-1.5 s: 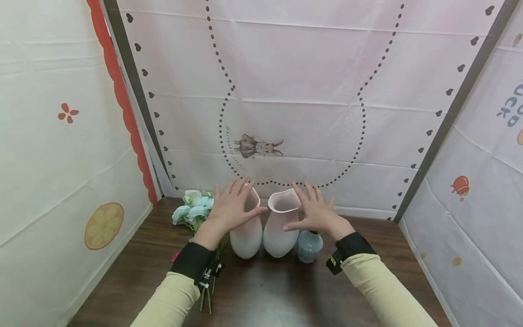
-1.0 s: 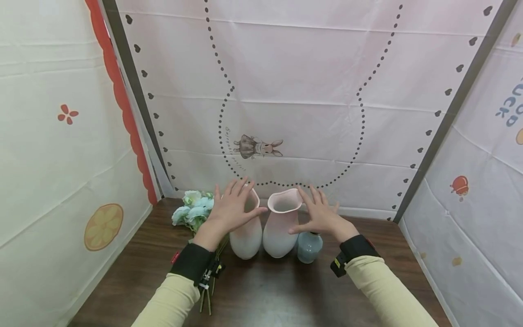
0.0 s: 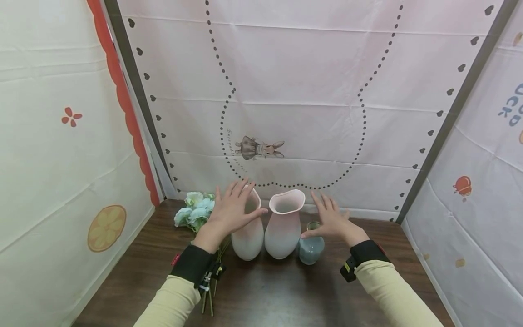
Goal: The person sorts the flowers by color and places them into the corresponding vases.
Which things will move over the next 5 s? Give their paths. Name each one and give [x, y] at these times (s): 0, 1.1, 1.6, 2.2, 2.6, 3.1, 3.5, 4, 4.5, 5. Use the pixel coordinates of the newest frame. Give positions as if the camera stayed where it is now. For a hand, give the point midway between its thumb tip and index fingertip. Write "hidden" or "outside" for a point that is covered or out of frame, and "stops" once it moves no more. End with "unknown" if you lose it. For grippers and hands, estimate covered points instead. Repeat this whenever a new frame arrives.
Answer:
right hand: [296, 211] [306, 217] [306, 221] [306, 225] [305, 227] [304, 232] stops

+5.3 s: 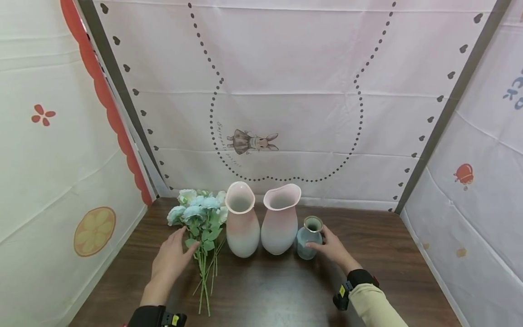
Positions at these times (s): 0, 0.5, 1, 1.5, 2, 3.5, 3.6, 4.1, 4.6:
left hand: [182, 234] [184, 242] [186, 248] [189, 252] [191, 257] [194, 266] stops

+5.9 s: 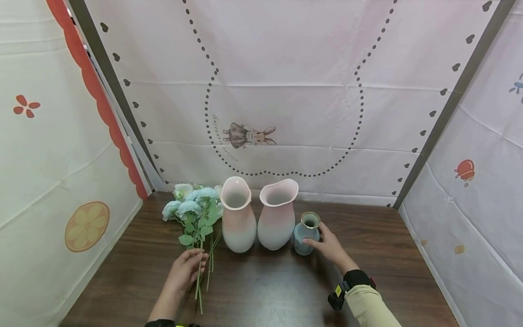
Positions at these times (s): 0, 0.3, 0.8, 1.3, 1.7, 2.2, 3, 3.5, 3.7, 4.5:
light blue peony stem: [205, 211] [203, 208] [199, 202] [199, 191] [196, 183] [174, 163] [157, 160] [185, 160] [197, 160] [236, 168]
left hand: [193, 250] [192, 247] [190, 243] [190, 237] [189, 233] [183, 225] [189, 223] [206, 226] [213, 227] [238, 234]

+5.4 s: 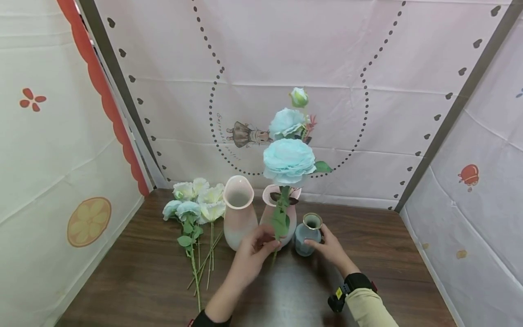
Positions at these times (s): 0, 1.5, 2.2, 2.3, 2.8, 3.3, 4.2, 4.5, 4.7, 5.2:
light blue peony stem: [288, 175] [310, 186] [322, 190] [325, 190] [334, 183] [347, 187] [346, 182] [347, 186] [343, 198] [332, 207]
left hand: [268, 238] [285, 240] [294, 238] [295, 236] [302, 222] [310, 211] [311, 212] [309, 214] [306, 216] [297, 221]

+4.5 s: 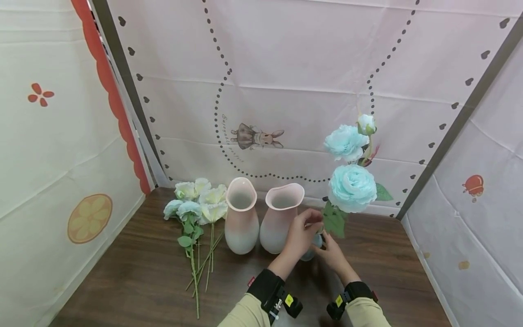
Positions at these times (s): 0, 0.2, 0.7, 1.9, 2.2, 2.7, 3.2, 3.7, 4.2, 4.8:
light blue peony stem: [350, 192] [345, 203] [334, 212] [336, 218] stops
light blue peony stem: [190, 225] [190, 225] [190, 225] [190, 225] [190, 225] [190, 225] [189, 226] [190, 227] [187, 215] [186, 193]
left hand: [311, 218] [309, 220] [300, 225] [224, 246] [202, 246] [183, 248] [178, 253] [182, 255] [182, 247] [185, 235]

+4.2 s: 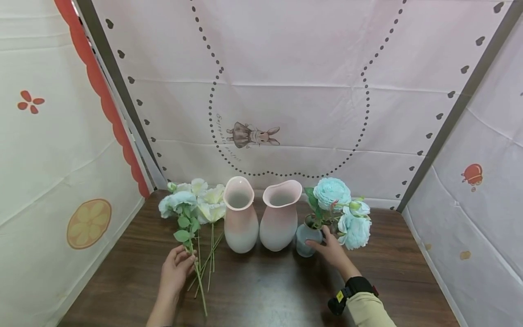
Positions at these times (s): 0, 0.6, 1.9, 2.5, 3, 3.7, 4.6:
light blue peony stem: [185, 216] [182, 194] [208, 190] [221, 191] [243, 184] [271, 173] [291, 164]
left hand: [182, 249] [183, 236] [205, 234] [214, 232] [233, 224] [262, 210] [288, 194]

